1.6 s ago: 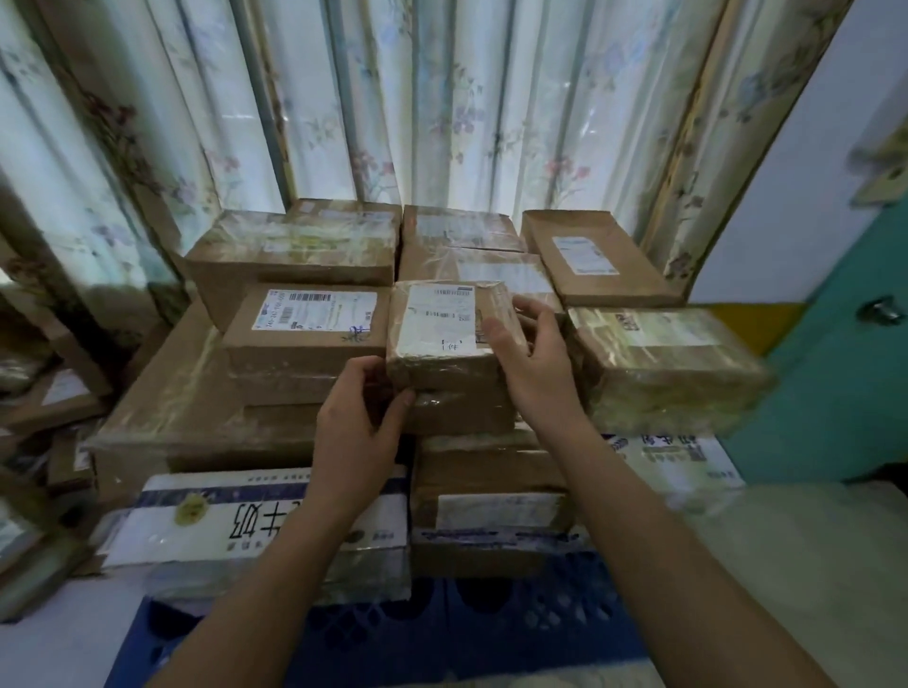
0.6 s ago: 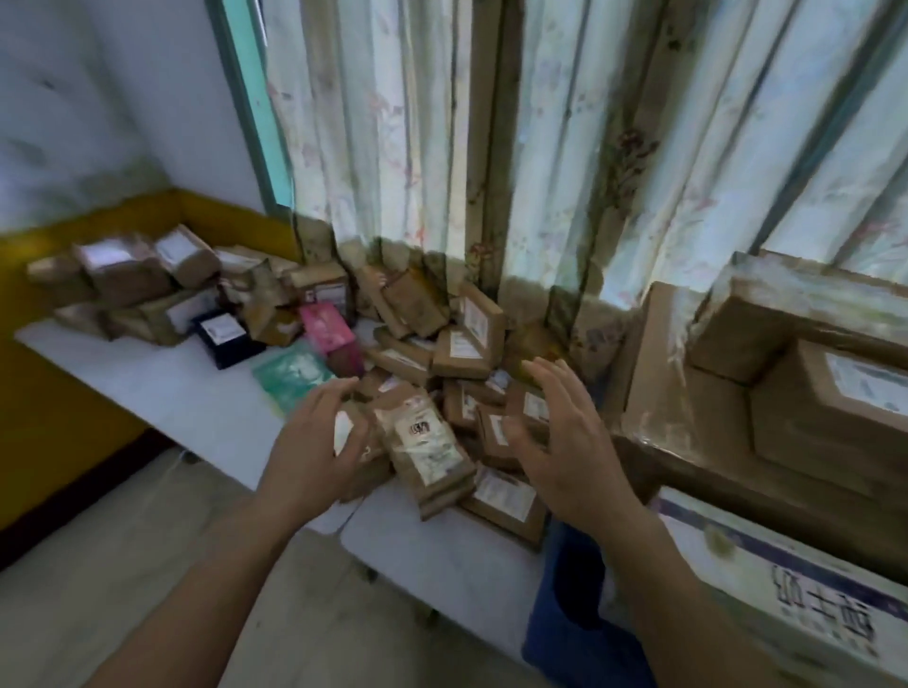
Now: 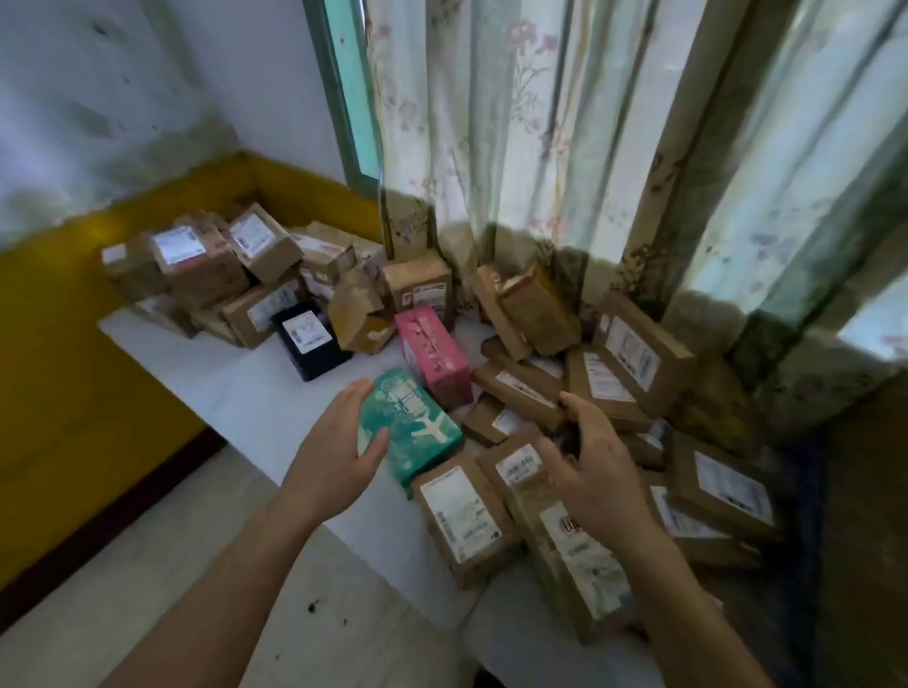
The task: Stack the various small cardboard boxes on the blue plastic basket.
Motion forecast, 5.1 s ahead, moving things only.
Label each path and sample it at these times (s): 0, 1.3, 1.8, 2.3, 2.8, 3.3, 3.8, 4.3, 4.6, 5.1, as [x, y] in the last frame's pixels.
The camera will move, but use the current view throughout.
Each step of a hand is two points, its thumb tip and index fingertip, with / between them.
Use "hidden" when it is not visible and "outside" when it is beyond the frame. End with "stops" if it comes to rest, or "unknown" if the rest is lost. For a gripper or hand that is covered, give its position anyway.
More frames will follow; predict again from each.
white milk carton with red stripe: [348, 247] [288, 193] [307, 203] [248, 126] [236, 181] [269, 606] hidden hidden hidden hidden
left hand: [386, 426]/[368, 380] [273, 193]/[272, 194] [294, 211]/[294, 223] [231, 116]/[259, 139] [263, 214]/[294, 171] [325, 465]/[451, 359] outside unknown
right hand: [539, 435]/[565, 387] [332, 223]/[356, 226] [351, 236]/[365, 245] [314, 151]/[341, 172] [304, 258]/[347, 264] outside unknown

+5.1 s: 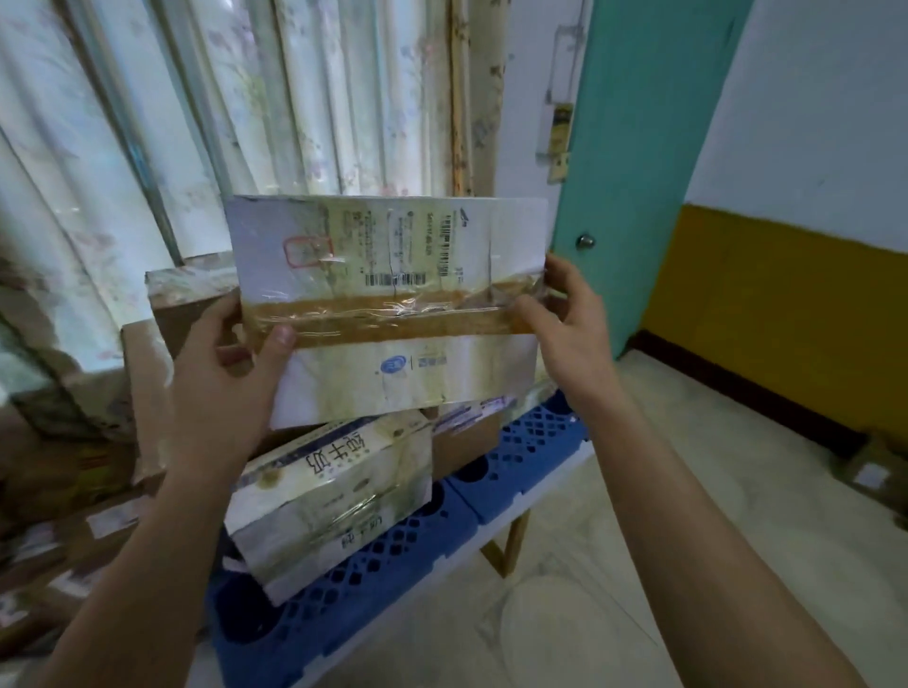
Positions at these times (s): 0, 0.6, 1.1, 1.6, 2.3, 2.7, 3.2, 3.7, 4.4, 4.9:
white milk carton with red stripe: [393, 309] [522, 400] [513, 423] [508, 418] [528, 413] stops
left hand: [286, 317]/[254, 297] [484, 449]/[465, 430] [493, 471]/[484, 476] [485, 466]/[477, 469] [492, 476]/[460, 454] [399, 493]/[382, 455] outside unknown
right hand: [514, 297]/[532, 259] [582, 379]/[602, 363] [569, 400]/[583, 385] [572, 400]/[577, 385] [608, 397]/[601, 364] [515, 400]/[501, 347] [67, 669]/[56, 556] outside outside outside

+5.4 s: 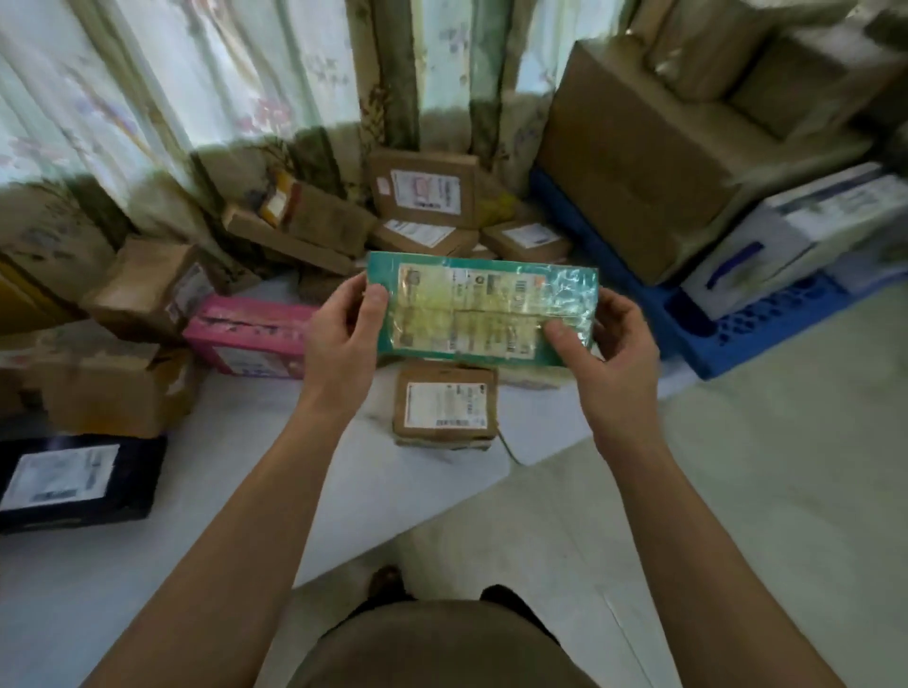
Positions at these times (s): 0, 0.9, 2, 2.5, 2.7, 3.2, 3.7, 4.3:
green box with airplane print: [482, 312] [874, 366] [805, 286] [792, 288] [786, 287] [797, 279] [787, 281] [780, 283]
left hand: [378, 289]/[392, 285] outside/[855, 345] [862, 276]/[846, 280] [856, 270]/[837, 274] [850, 264]/[824, 272] [885, 276]/[831, 264] [880, 274]/[823, 263] [876, 279]/[848, 272]
right hand: [552, 320]/[587, 289] outside outside/[905, 265] outside/[906, 255] outside/[905, 254] outside outside outside

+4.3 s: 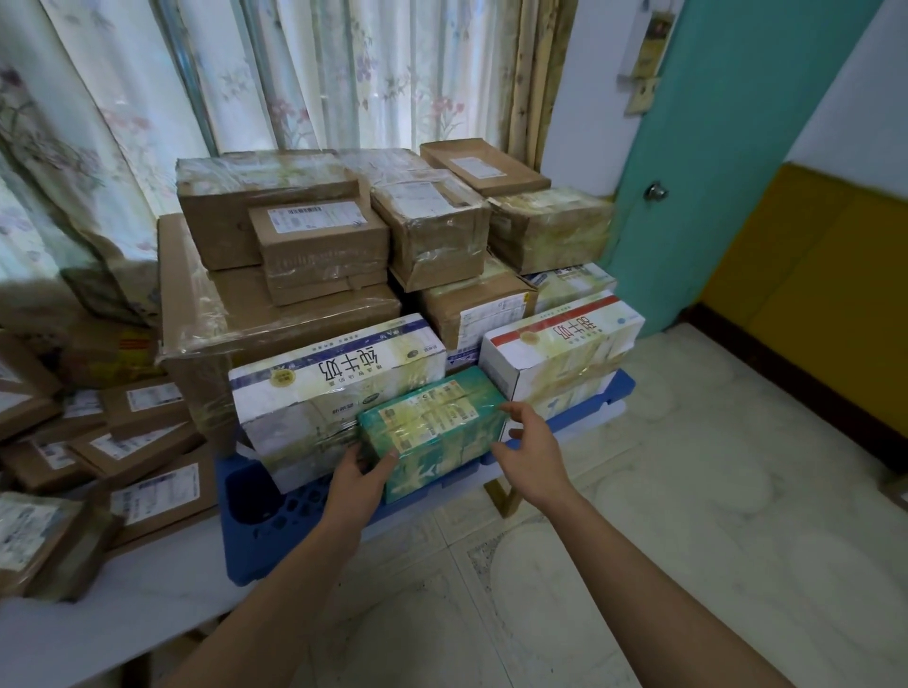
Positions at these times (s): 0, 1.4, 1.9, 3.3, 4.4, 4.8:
green box with airplane print: [434, 431] [463, 415] [493, 417] stops
tape-wrapped box with red logo label: [45, 546] [45, 546] [45, 546] [19, 513] outside outside
left hand: [392, 447]/[381, 437] [413, 432]/[398, 424] [214, 518]/[202, 473] outside outside outside
right hand: [491, 442]/[501, 406] [548, 391]/[563, 338] [372, 425]/[372, 362] [39, 488]/[50, 488] [2, 461]/[43, 429] outside

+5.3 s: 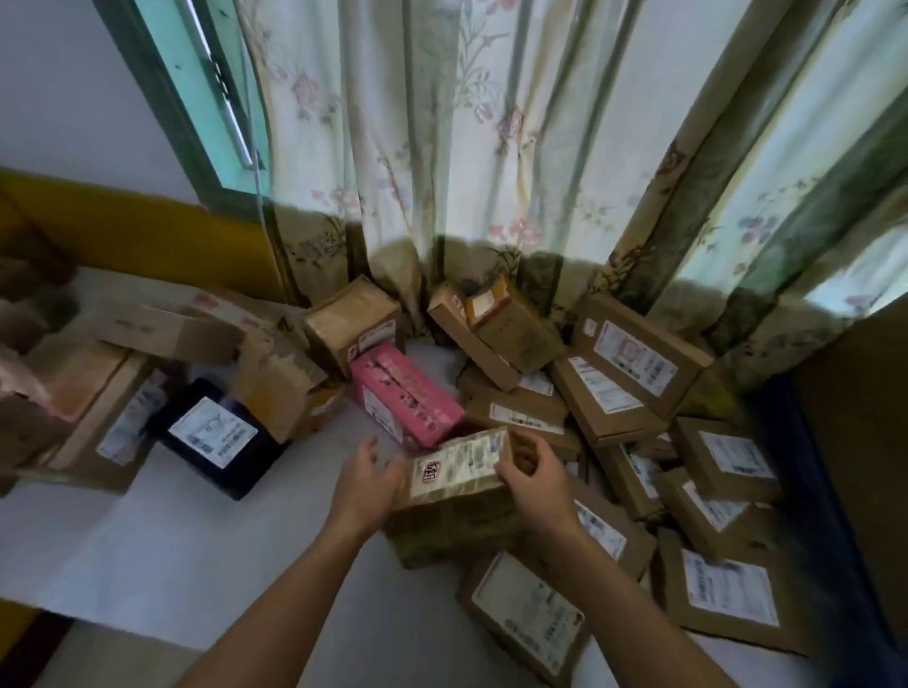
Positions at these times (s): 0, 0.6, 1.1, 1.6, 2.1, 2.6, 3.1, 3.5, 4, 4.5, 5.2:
plain brown box with side label: [355, 325] [355, 325] [365, 287] [609, 387] outside outside outside outside outside outside outside
left hand: [399, 451]/[375, 435] [494, 302]/[481, 278] [363, 311]/[325, 240] [538, 372]/[536, 353] outside outside outside outside outside outside [576, 612]/[551, 537]
right hand: [493, 457]/[507, 433] [548, 344]/[567, 329] [453, 311]/[464, 294] [749, 425]/[699, 414] outside outside outside outside outside outside [771, 625]/[784, 557]

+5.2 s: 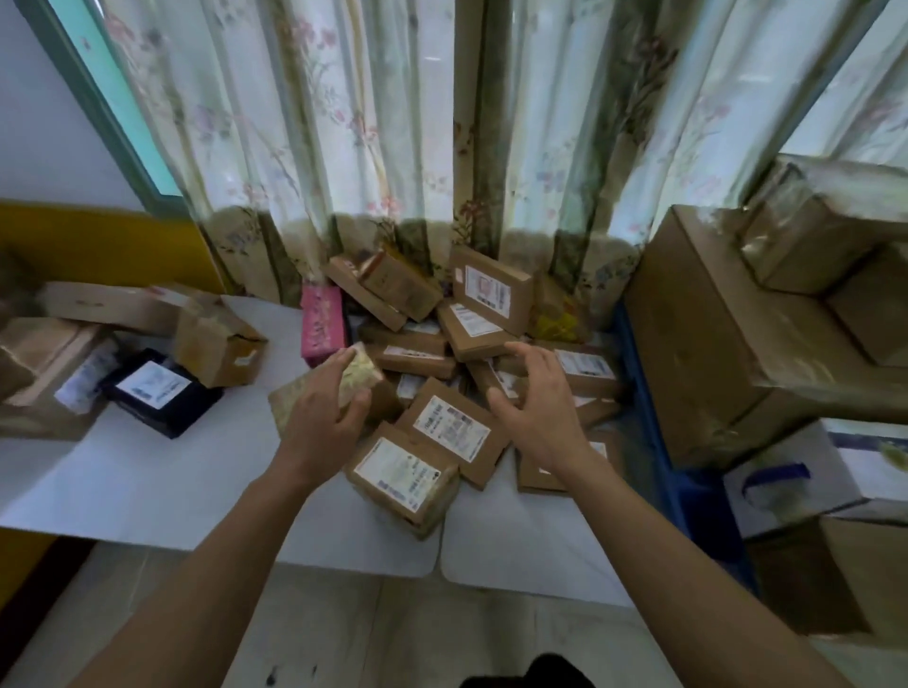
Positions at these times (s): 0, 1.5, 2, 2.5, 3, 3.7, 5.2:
brown box with yellow and red tape: [558, 309] [569, 287] [667, 402] outside outside outside outside
left hand: [363, 389]/[353, 352] [520, 261]/[498, 251] [584, 398]/[589, 358] outside outside outside outside
right hand: [492, 388]/[503, 348] [653, 287]/[635, 296] [737, 465]/[783, 415] outside outside outside outside

